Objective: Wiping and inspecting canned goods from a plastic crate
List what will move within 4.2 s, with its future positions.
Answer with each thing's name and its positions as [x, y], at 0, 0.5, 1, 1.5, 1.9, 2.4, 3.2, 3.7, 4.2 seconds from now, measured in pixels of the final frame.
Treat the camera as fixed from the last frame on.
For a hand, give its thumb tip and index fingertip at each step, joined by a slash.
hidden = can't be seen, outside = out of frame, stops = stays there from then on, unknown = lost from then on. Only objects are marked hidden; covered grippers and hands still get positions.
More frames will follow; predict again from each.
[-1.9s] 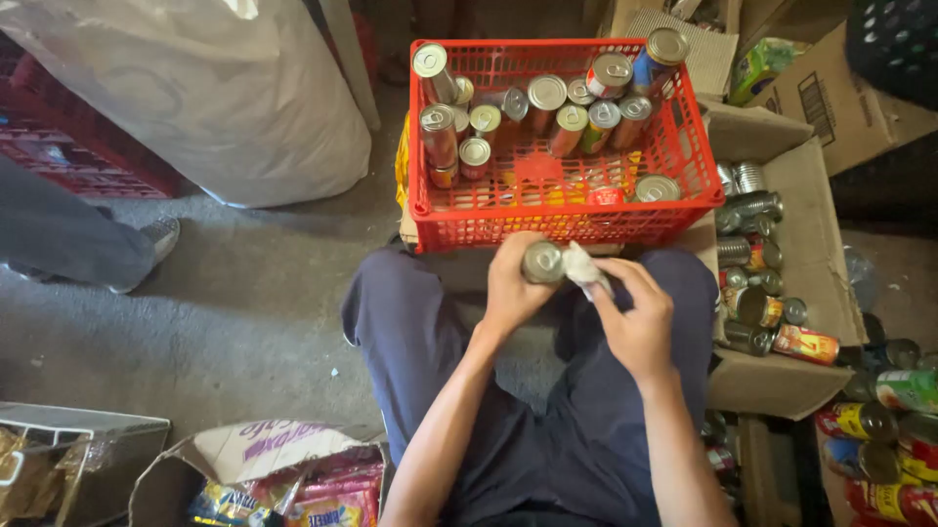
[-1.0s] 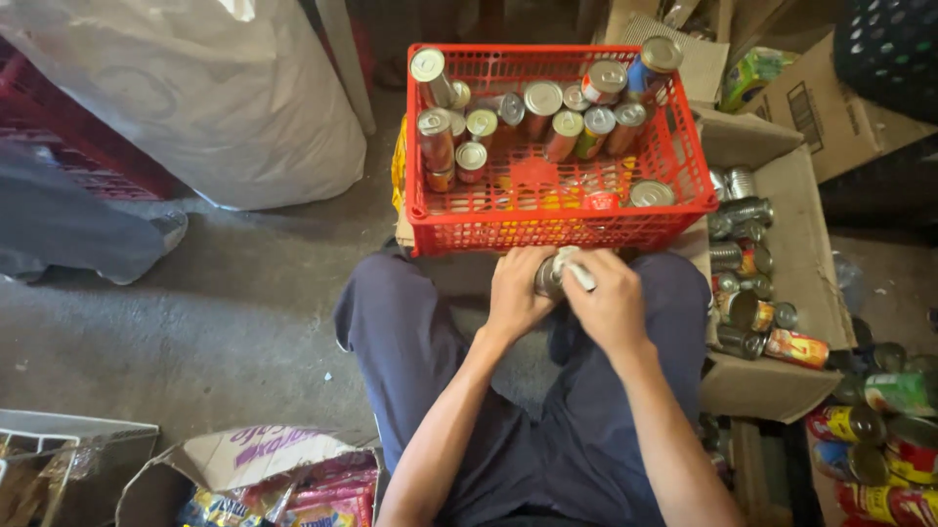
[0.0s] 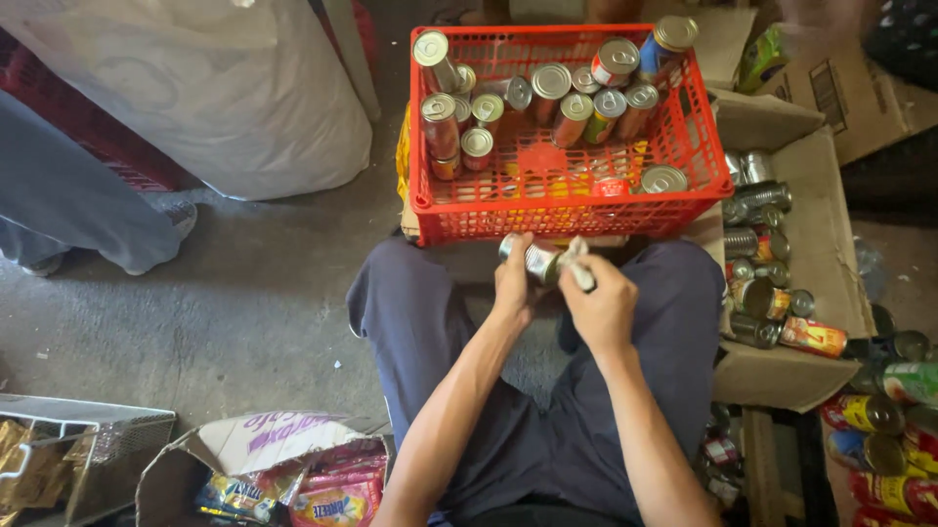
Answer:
white wiping cloth: [577, 262] [558, 271] [565, 276] [606, 266] [619, 344] [742, 311] [714, 252] [658, 255] [595, 258]
slim silver can with white label: [532, 258] [529, 259] [524, 257] [539, 262] [623, 291] [760, 274] hidden hidden hidden
short red-labelled can: [611, 187] [611, 187] [611, 187] [611, 187] [611, 187] [611, 187] [611, 187] [589, 187] [568, 289]
left hand: [529, 232]/[534, 250] [525, 232]/[531, 248] [521, 230]/[522, 246] [541, 241]/[536, 251] [589, 287]/[596, 265] [573, 276]/[582, 273] [584, 277]/[589, 270] [569, 283]/[567, 268] [558, 251]/[582, 262]
right hand: [564, 271]/[572, 265] [541, 280]/[543, 270] [549, 283]/[555, 274] [609, 278]/[612, 264] [603, 322]/[601, 322] [761, 290]/[752, 298] [720, 231]/[718, 230] [594, 200]/[599, 181] [570, 293]/[566, 270]

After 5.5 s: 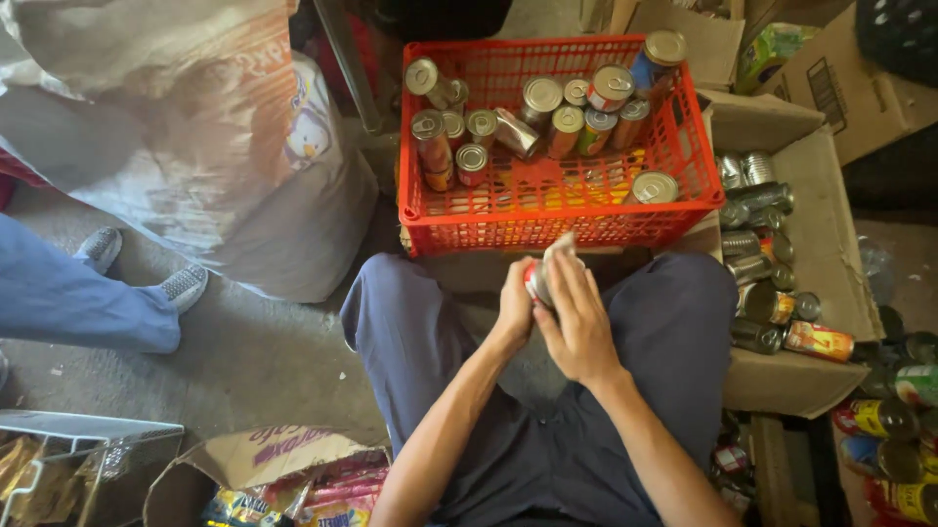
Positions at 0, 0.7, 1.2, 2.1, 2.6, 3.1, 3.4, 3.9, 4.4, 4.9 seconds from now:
white wiping cloth: [560, 252] [548, 256] [554, 263] [564, 273] [576, 264] [571, 262] [571, 267] [571, 275] [571, 282] hidden
short red-labelled can: [539, 281] [525, 271] [532, 275] [543, 277] [542, 276] [556, 273] [556, 289] [567, 303] [564, 298] [574, 313]
left hand: [528, 255]/[541, 262] [506, 250]/[528, 248] [516, 258]/[538, 254] [525, 255]/[541, 252] [529, 251]/[550, 249] [556, 271]/[568, 246] [555, 283]/[544, 245] [580, 315]/[566, 280] [538, 278]/[555, 266] [603, 348]/[574, 267]
right hand: [532, 306]/[545, 258] [508, 334]/[524, 270] [511, 345]/[529, 275] [540, 322]/[555, 269] [540, 322]/[553, 271] [555, 298]/[560, 257] [572, 302]/[562, 267] [576, 317]/[570, 278] [565, 307]/[566, 276] [592, 301]/[576, 289]

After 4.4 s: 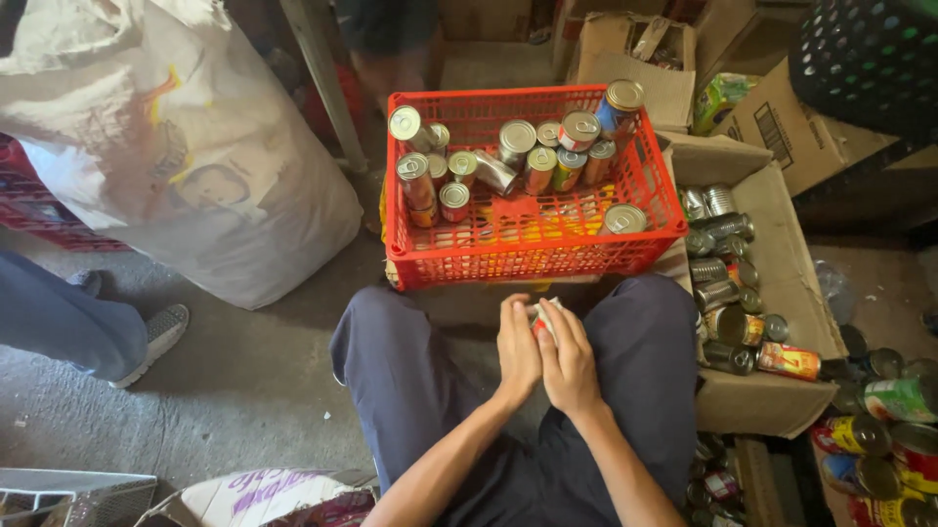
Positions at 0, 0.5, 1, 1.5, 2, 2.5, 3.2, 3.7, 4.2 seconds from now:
white wiping cloth: [545, 307] hidden hidden hidden [524, 336] [547, 317] [579, 291] [562, 295] [543, 299]
short red-labelled can: [539, 324] [549, 337] [535, 322] [534, 339] [529, 361] [553, 323] [563, 317] [529, 347] [544, 325]
left hand: [514, 305]/[530, 294] [578, 368]/[546, 292] [509, 296]/[544, 293] [502, 293]/[541, 266] [490, 279]/[522, 274] [549, 321]/[529, 267] [548, 315]/[532, 270] [519, 282]/[544, 260] [520, 295]/[537, 257]
right hand: [541, 331]/[540, 301] [566, 324]/[551, 315] [545, 325]/[545, 297] [544, 320]/[526, 310] [537, 340]/[518, 336] [570, 301]/[540, 294] [595, 290]/[560, 289] [549, 317]/[519, 315] [558, 299]/[528, 296]

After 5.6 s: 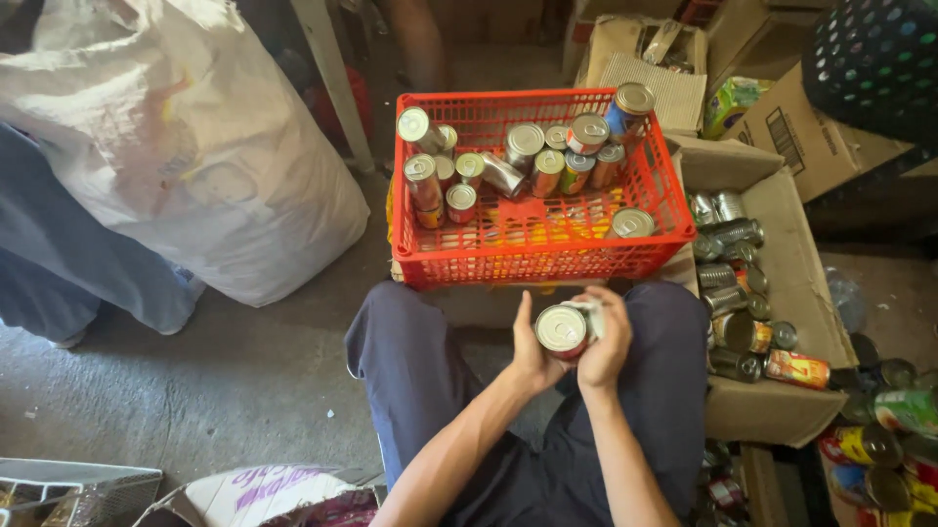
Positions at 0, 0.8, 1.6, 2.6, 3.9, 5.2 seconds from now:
white wiping cloth: [589, 312] [561, 303] [557, 326] [590, 331] [707, 258] [580, 166]
short red-labelled can: [563, 331] [541, 319] [539, 321] [538, 319] [704, 244] [711, 233]
left hand: [523, 288]/[576, 305] [513, 283]/[546, 299] [508, 285]/[549, 304] [507, 287]/[542, 297] [543, 315]/[570, 325] [579, 345]/[581, 336]
right hand: [606, 306]/[586, 289] [546, 318]/[550, 304] [560, 348]/[556, 329] [606, 329]/[600, 307] [683, 260]/[725, 245] [577, 146]/[582, 138]

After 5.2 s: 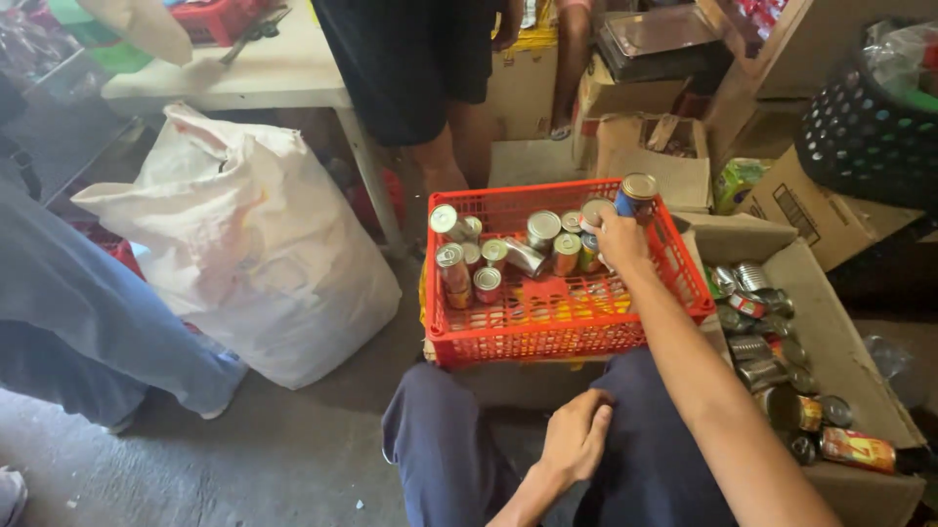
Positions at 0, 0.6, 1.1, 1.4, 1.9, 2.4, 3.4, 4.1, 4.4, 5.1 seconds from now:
white wiping cloth: [598, 246] [571, 383] [562, 362] [539, 365] [537, 399] [558, 369] [544, 383] [546, 398] [567, 369] [567, 364]
short can with red, white and yellow label: [596, 217] [531, 364] [559, 389] [539, 384] [534, 382] [540, 383] [539, 385] [537, 378] [544, 382] [539, 358]
left hand: [608, 412]/[610, 404] [507, 342]/[536, 343] [542, 353]/[562, 370] [524, 351]/[538, 361] [523, 359]/[533, 366] [528, 358]/[540, 360] [532, 359]/[547, 368] [524, 352]/[538, 363] [532, 356]/[547, 364] [556, 357]/[544, 343]
right hand: [594, 229]/[598, 222] [550, 389]/[546, 378] [564, 379]/[571, 340] [550, 379]/[543, 372] [553, 410]/[543, 399] [558, 380]/[561, 368] [551, 388]/[540, 374] [549, 401]/[542, 386] [569, 371]/[563, 359] [567, 370]/[566, 357]

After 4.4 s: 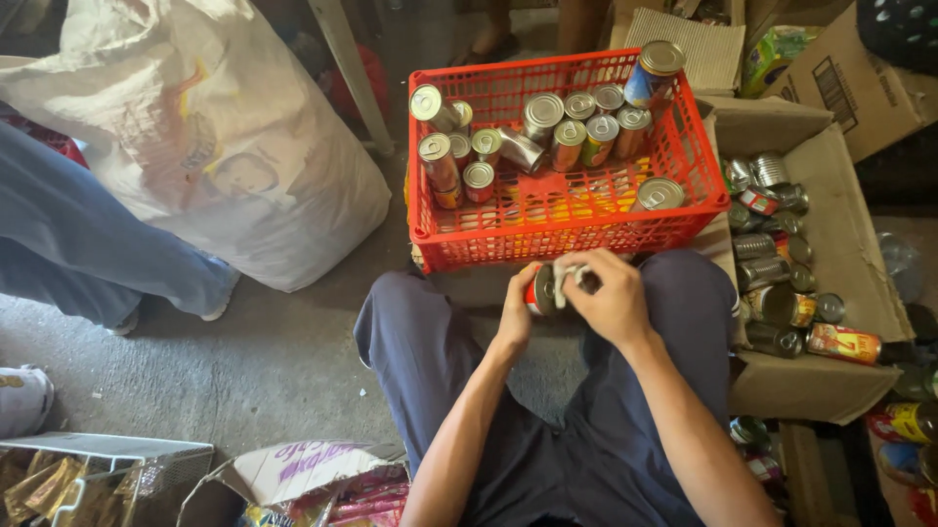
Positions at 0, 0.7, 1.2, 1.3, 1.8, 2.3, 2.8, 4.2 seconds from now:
white wiping cloth: [566, 280] [566, 275] [540, 247] [532, 251] [534, 250] [537, 249] [533, 262] [553, 270]
short can with red, white and yellow label: [541, 291] [536, 268] [531, 272] [531, 273] [530, 275] [528, 277] [525, 282] [548, 289]
left hand: [529, 264]/[545, 271] [554, 266]/[541, 251] [528, 259]/[530, 257] [503, 252]/[522, 263] [508, 257]/[520, 260] [507, 256]/[527, 251] [522, 264]/[528, 261] [509, 265]/[529, 237]
right hand: [568, 281]/[562, 269] [566, 281]/[565, 267] [539, 275]/[533, 265] [514, 308]/[510, 273] [512, 316]/[513, 271] [523, 301]/[525, 263] [520, 306]/[532, 255] [527, 297]/[539, 258]

